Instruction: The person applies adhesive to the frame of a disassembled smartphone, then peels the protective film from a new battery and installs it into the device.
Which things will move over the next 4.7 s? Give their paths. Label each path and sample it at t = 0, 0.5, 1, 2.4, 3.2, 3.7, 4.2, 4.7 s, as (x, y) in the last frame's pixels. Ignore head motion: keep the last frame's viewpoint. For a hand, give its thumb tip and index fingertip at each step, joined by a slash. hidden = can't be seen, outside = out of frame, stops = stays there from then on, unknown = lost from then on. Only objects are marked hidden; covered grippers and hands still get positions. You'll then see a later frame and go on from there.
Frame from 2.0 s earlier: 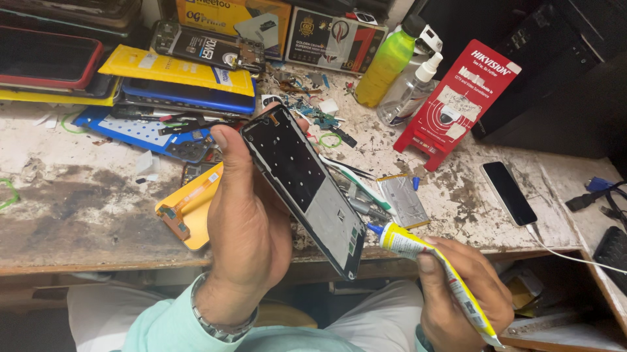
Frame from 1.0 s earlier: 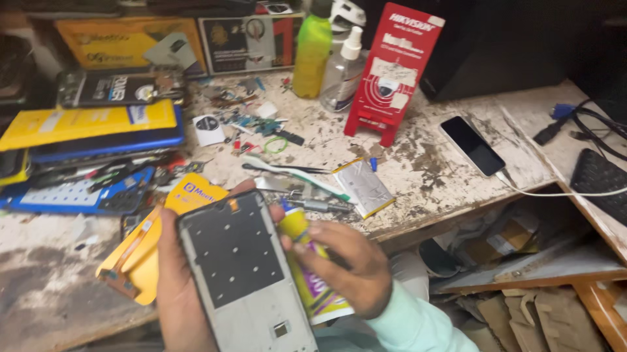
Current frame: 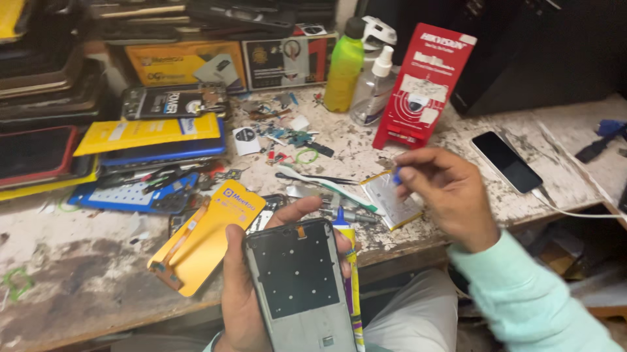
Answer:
grey and black phone frame: (301, 298) (308, 306) (307, 308) (301, 298) (114, 299) (42, 318) (23, 304) (74, 280)
yellow glue tube: (351, 279) (362, 282) (359, 283) (349, 284) (410, 186) hidden hidden hidden
small blue glue cap: (397, 177) (367, 196) (363, 198) (348, 209) (398, 171) hidden hidden hidden
yellow-backed screen panel with flex cable: (206, 237) (206, 237) (206, 237) (206, 237) (206, 237) (206, 237) (215, 231) (216, 227)
left hand: (226, 226)/(315, 204) (238, 232)/(331, 216) (236, 234)/(331, 217) (231, 226)/(320, 214) outside/(83, 207) outside outside (4, 249)/outside
right hand: (405, 179)/(400, 169) (381, 192)/(370, 184) (377, 194)/(366, 187) (357, 245)/(347, 196) (403, 193)/(400, 153) (287, 228)/(275, 194) (234, 252)/(181, 205) (237, 244)/(192, 201)

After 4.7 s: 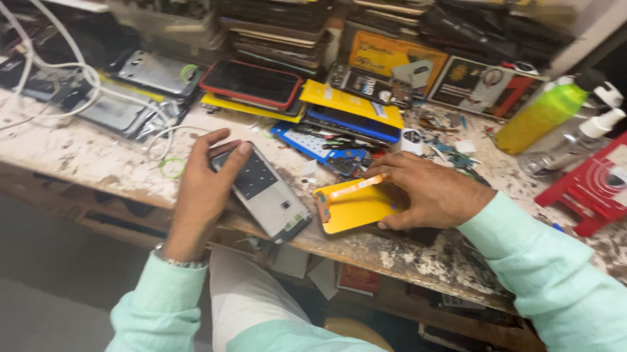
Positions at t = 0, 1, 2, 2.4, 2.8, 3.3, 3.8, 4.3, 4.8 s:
yellow-backed screen panel with flex cable: (361, 203) (445, 218) (451, 202) (399, 174) (420, 225) (445, 302) (465, 309) (476, 300) (497, 291)
small blue film strip: hidden hidden hidden (460, 225) (502, 231) (483, 227) (463, 224) hidden hidden
left hand: (244, 148)/(228, 132) (431, 154)/(466, 225) (381, 166)/(455, 201) (462, 239)/(419, 140) (488, 280)/(436, 168) (447, 251)/(455, 228) (468, 236)/(470, 229) (472, 234)/(479, 220) (496, 220)/(506, 205)
right hand: (386, 226)/(364, 173) (497, 240)/(476, 172) (626, 169)/outside (437, 290)/(436, 251) (487, 250)/(475, 216) (488, 255)/(486, 243) (488, 240)/(501, 233) (499, 232)/(515, 229) (515, 221)/(530, 213)

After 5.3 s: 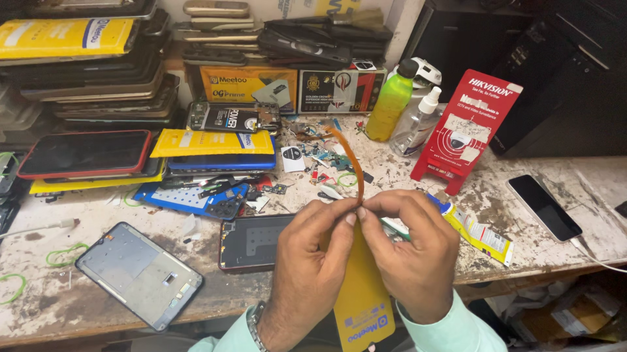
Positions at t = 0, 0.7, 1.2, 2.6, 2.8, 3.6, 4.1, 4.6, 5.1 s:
yellow-backed screen panel with flex cable: (360, 286) (350, 285) (337, 277) (343, 315) (334, 333) (332, 327) (330, 344) outside outside
small blue film strip: hidden hidden (387, 184) (386, 212) stops
left hand: (349, 222)/(356, 204) (343, 218)/(348, 201) (325, 212)/(331, 201) (326, 254)/(345, 247) (328, 252)/(345, 278) (301, 269)/(316, 264) (298, 265)/(346, 268) (313, 289)/(336, 292) (331, 292)/(334, 314)
right hand: (367, 212)/(372, 204) (360, 212)/(375, 211) (406, 182)/(411, 164) (378, 263)/(360, 243) (370, 283)/(350, 260) (375, 286)/(363, 259) (369, 291)/(367, 264) (366, 309)/(352, 288) (362, 283)/(353, 285)

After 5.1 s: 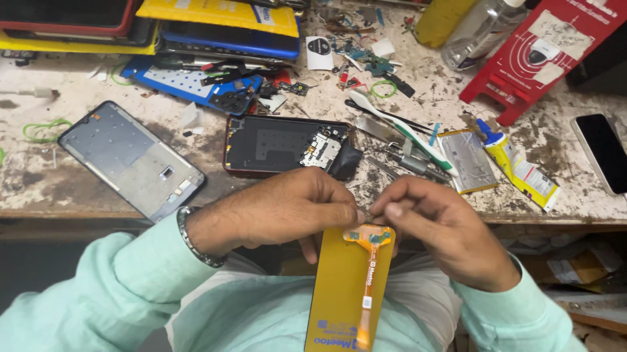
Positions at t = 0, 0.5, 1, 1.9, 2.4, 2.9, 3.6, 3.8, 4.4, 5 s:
yellow-backed screen panel with flex cable: (350, 291) (346, 302) (345, 303) (344, 299) (344, 290) (371, 185) (397, 182) stops
left hand: (356, 215)/(353, 238) (354, 231)/(348, 253) (350, 236)/(345, 251) (354, 236)/(348, 256) (347, 245)/(348, 246) (309, 153)/(317, 157) (342, 195)/(365, 195) (345, 195)/(365, 200) stops
right hand: (392, 210)/(378, 211) (373, 229)/(366, 225) (375, 233)/(365, 219) (378, 249)/(373, 216) (376, 266)/(377, 211) (427, 219)/(430, 175) (353, 234)/(361, 206) (357, 236)/(362, 210) (358, 235)/(364, 210) (358, 248)/(384, 249)

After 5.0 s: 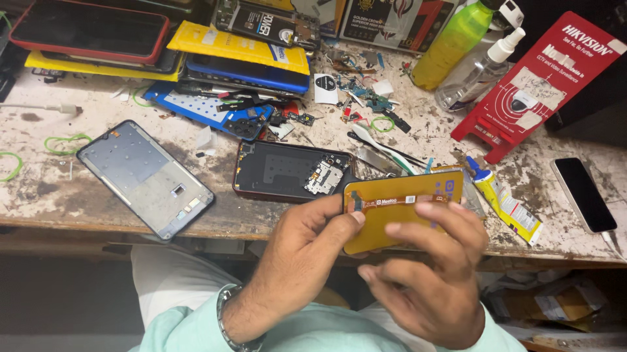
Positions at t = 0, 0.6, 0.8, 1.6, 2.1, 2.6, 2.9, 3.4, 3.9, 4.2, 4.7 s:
yellow-backed screen panel with flex cable: (402, 210) (404, 207) (403, 206) (406, 203) (405, 203) (403, 203) (405, 206) (406, 207) (403, 208) (406, 210) (391, 199)
left hand: (355, 217)/(372, 223) (353, 214)/(373, 219) (354, 214)/(372, 220) (349, 212)/(371, 214) (350, 212)/(370, 213) (350, 214)/(369, 217) (348, 212)/(366, 220) (349, 213)/(367, 218) (345, 215)/(365, 219) (350, 219)/(370, 220) (329, 214)/(350, 211)
right hand: (362, 269)/(387, 271) (370, 280)/(396, 258) (370, 275)/(399, 252) (382, 263)/(416, 266) (383, 250)/(394, 245) (384, 254)/(396, 245) (383, 264)/(389, 259) (384, 255)/(391, 245) (382, 268)/(386, 256) (376, 271)/(385, 258) (374, 279)/(402, 283)

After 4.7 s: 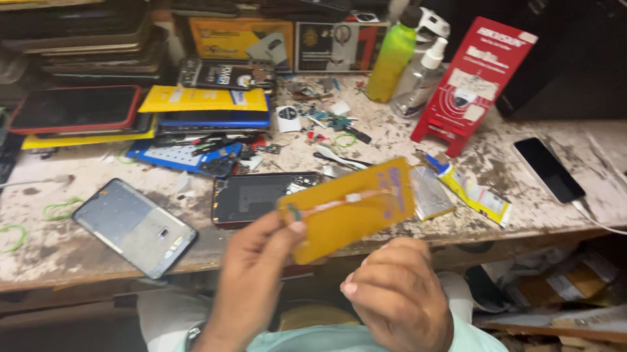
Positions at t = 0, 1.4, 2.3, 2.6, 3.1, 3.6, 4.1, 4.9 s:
yellow-backed screen panel with flex cable: (348, 209) (330, 202) (332, 206) (325, 199) (345, 194) (390, 206) (321, 182) (96, 102)
left hand: (294, 232)/(314, 226) (286, 230)/(307, 218) (286, 234)/(306, 224) (277, 228)/(297, 213) (276, 224)/(302, 205) (296, 236)/(323, 230) (203, 284)/(240, 270) (46, 288)/(93, 252)
right hand: (339, 284)/(356, 282) (304, 275)/(305, 231) (304, 286)/(304, 240) (318, 285)/(320, 262) (374, 253)/(396, 243) (365, 267)/(365, 182) (332, 207)/(303, 139) (92, 126)/(96, 123)

